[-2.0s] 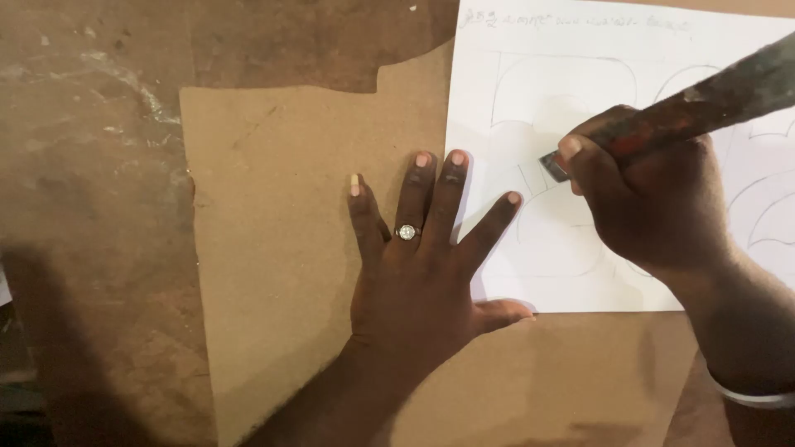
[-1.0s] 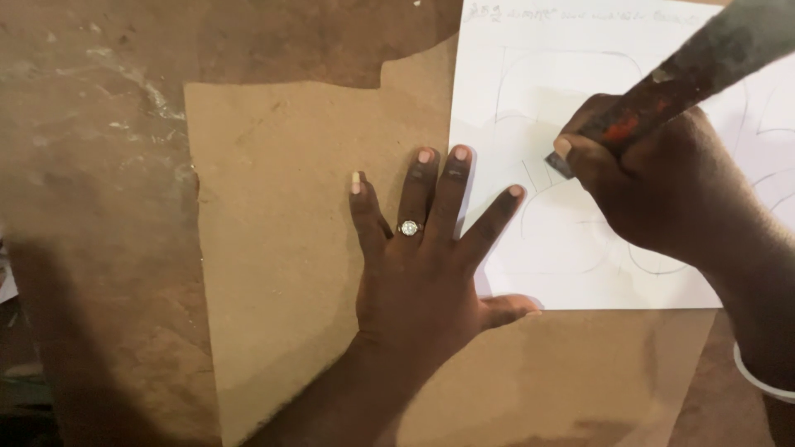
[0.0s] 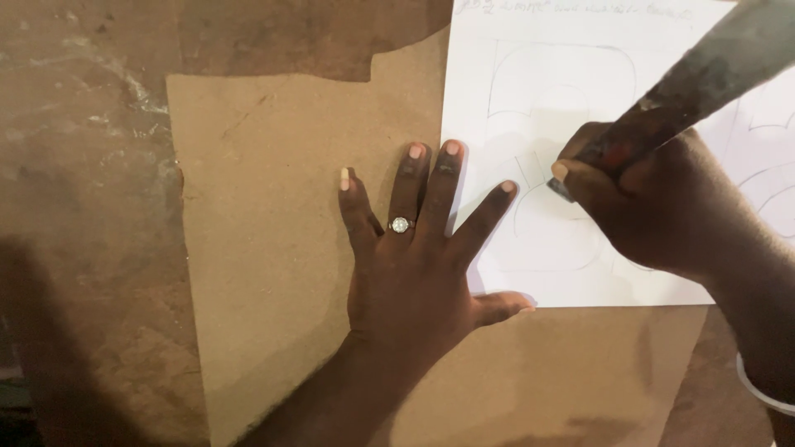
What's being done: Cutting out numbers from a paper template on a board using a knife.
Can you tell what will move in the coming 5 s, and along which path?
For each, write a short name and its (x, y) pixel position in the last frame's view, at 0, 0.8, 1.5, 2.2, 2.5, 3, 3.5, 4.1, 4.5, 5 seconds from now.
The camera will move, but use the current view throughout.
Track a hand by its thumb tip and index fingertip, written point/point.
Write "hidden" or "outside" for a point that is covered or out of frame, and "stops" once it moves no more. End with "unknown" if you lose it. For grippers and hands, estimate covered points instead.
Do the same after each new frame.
long flat metal knife with orange mark: (661, 112) (663, 102) (640, 115) (745, 313) (756, 315) outside outside (743, 347) (721, 331) (713, 283)
white paper template with drawn numbers: (738, 159) (738, 159) (738, 159) (735, 162) (721, 159) (708, 158) (745, 141) (776, 165) (763, 164) (763, 164)
left hand: (527, 318)/(511, 181) (523, 313)/(495, 175) (523, 318)/(495, 176) (527, 322)/(494, 187) (522, 347)/(493, 236) (539, 420)/(520, 337) (526, 346)/(477, 227) (531, 361)/(481, 218) (528, 364)/(487, 220) (522, 360)/(521, 231)
right hand: (566, 171)/(570, 185) (542, 146)/(538, 161) (535, 183)/(550, 195) (680, 271)/(668, 272) (683, 272)/(673, 257) (714, 242)/(714, 222) (677, 237)/(669, 233) (600, 294)/(591, 288) (579, 282)/(572, 281) (573, 270)/(569, 278)

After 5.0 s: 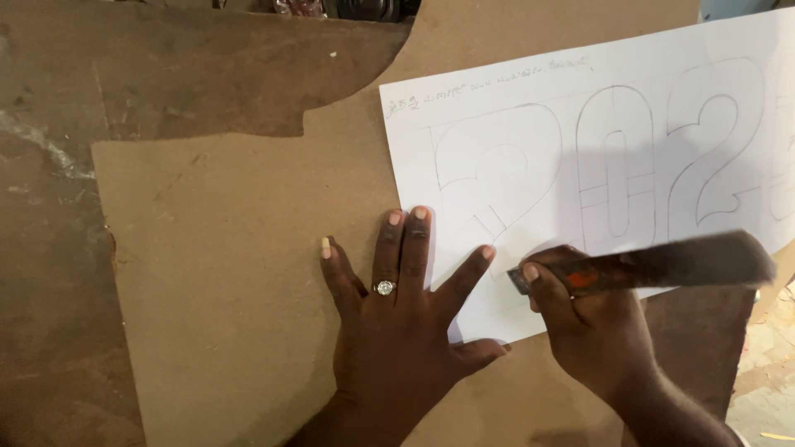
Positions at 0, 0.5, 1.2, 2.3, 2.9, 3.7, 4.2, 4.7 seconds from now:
long flat metal knife with orange mark: (638, 268) (629, 292) (655, 277) (632, 279) (652, 305) (627, 242) (617, 229) (619, 219)
white paper template with drawn numbers: (657, 173) (657, 173) (657, 173) (657, 173) (667, 172) (658, 198) (636, 191) (636, 191)
left hand: (502, 357)/(491, 245) (505, 356)/(487, 243) (507, 351)/(483, 249) (505, 352)/(485, 248) (501, 348)/(483, 245) (476, 337)/(434, 208) (474, 332)/(426, 206) (475, 333)/(426, 208)
right hand: (532, 271)/(528, 278) (532, 303)/(527, 307) (545, 273)/(538, 281) (540, 296)/(533, 301) (545, 304)/(539, 307) (518, 229)/(502, 240) (516, 215)/(497, 229) (515, 213)/(496, 229)

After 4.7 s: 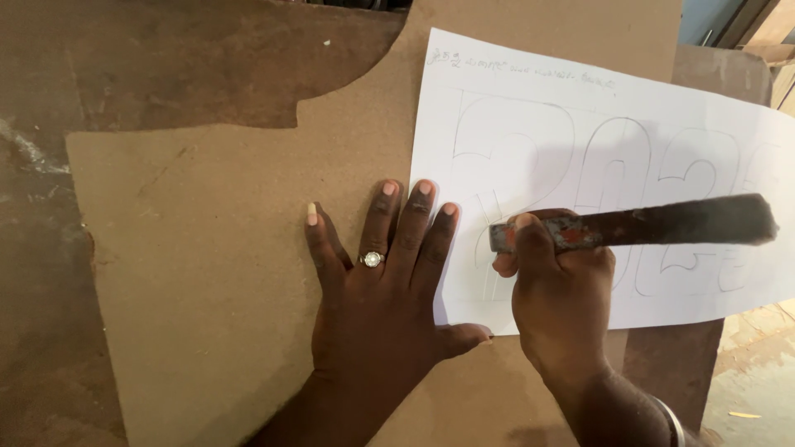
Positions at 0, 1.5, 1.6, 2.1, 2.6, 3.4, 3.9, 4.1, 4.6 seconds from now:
long flat metal knife with orange mark: (629, 228) (622, 231) (621, 232) (615, 242) (606, 255) (735, 257) (684, 349) (685, 347) (685, 322)
white paper template with drawn numbers: (646, 199) (646, 199) (646, 199) (646, 199) (646, 199) (625, 143) (603, 123) (594, 120) (594, 120)
left hand: (486, 340)/(442, 213) (495, 341)/(443, 214) (494, 340)/(444, 214) (487, 341)/(445, 212) (489, 345)/(447, 213) (536, 399)/(498, 322) (542, 390)/(506, 310) (543, 390)/(512, 306) (542, 390)/(516, 306)
right hand: (527, 220)/(506, 236) (506, 236)/(498, 252) (507, 237)/(496, 253) (500, 250)/(494, 264) (500, 269)/(496, 275) (633, 221)/(625, 216) (585, 317)/(574, 316) (586, 314)/(574, 315) (579, 307)/(567, 318)

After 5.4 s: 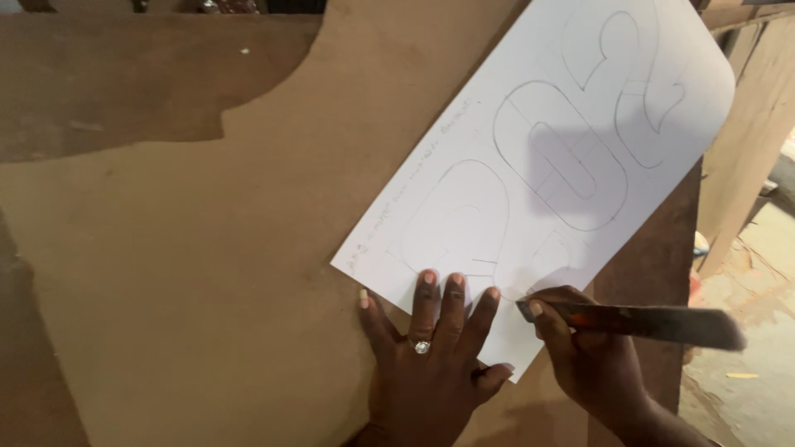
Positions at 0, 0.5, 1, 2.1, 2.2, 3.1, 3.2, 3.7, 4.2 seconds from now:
long flat metal knife with orange mark: (627, 320) (645, 337) (654, 341) (670, 332) (671, 330) (656, 324) (653, 325) (646, 328) (639, 302)
left hand: (514, 368)/(492, 293) (516, 371)/(493, 291) (515, 368)/(492, 292) (526, 364)/(496, 285) (526, 365)/(495, 284) (523, 359)/(491, 281) (523, 359)/(491, 281) (521, 357)/(488, 278) (519, 344)/(444, 271)
right hand: (538, 315)/(531, 307) (559, 311)/(551, 311) (569, 314)/(558, 316) (580, 301)/(566, 306) (580, 298)/(565, 308) (568, 305)/(554, 312) (566, 306)/(548, 314) (561, 305)/(541, 314) (543, 294)/(532, 302)

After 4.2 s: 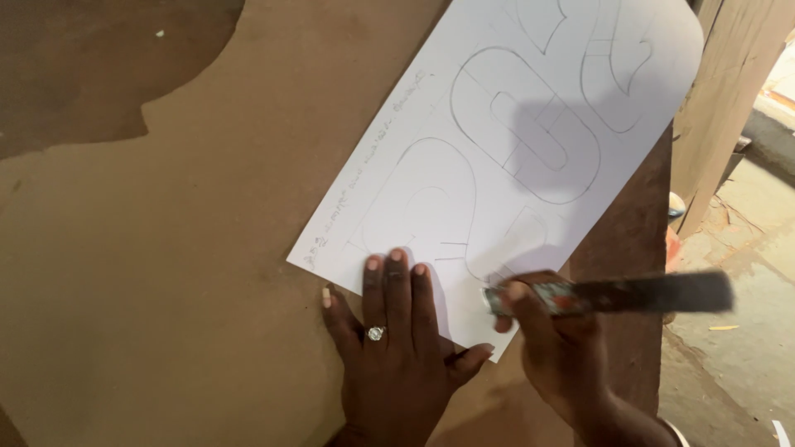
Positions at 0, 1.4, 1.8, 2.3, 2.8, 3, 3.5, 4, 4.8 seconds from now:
long flat metal knife with orange mark: (606, 296) (570, 260) (563, 270) (554, 282) (575, 284) (568, 308) (540, 267) (527, 244) (514, 258)
white paper template with drawn numbers: (555, 92) (555, 92) (555, 92) (555, 92) (584, 90) (619, 127) (600, 138) (579, 136) (579, 136)
left hand: (489, 344)/(413, 270) (490, 347)/(415, 270) (491, 343)/(413, 268) (493, 345)/(411, 265) (476, 343)/(406, 261) (440, 316)/(388, 188) (433, 342)/(364, 228) (435, 344)/(363, 235) (431, 340)/(356, 235)
right hand: (513, 289)/(502, 297) (467, 262)/(459, 271) (465, 269)/(460, 276) (465, 290)/(460, 284) (476, 290)/(467, 280) (474, 291)/(459, 288) (442, 265)/(437, 266) (431, 263)/(429, 267) (436, 284)/(428, 279)

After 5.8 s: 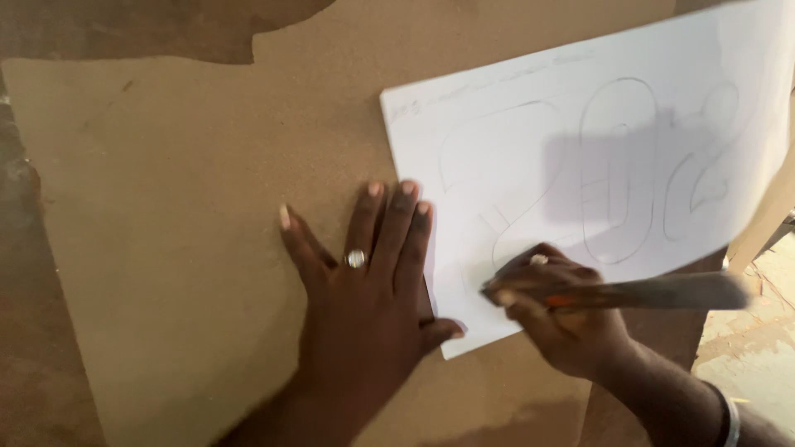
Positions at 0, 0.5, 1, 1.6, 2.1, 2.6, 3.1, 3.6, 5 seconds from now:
long flat metal knife with orange mark: (611, 296) (595, 251) (583, 237) (567, 233) (558, 238) (550, 247) (545, 265) (624, 253) (666, 253)
white paper template with drawn numbers: (658, 164) (655, 217) (632, 216) (632, 216) (632, 216) (632, 216) (632, 216) (632, 216) (726, 222)
left hand: (465, 339)/(423, 205) (434, 291)/(425, 213) (438, 296)/(425, 212) (437, 295)/(423, 212) (437, 296)/(422, 212) (436, 294)/(421, 210) (438, 296)/(423, 213) (436, 293)/(422, 214) (468, 254)/(484, 201)
right hand: (503, 296)/(494, 294) (487, 249)/(480, 250) (474, 239)/(472, 248) (465, 251)/(465, 256) (471, 261)/(468, 260) (476, 272)/(464, 263) (478, 283)/(479, 277) (514, 251)/(510, 249) (591, 242)/(563, 235)

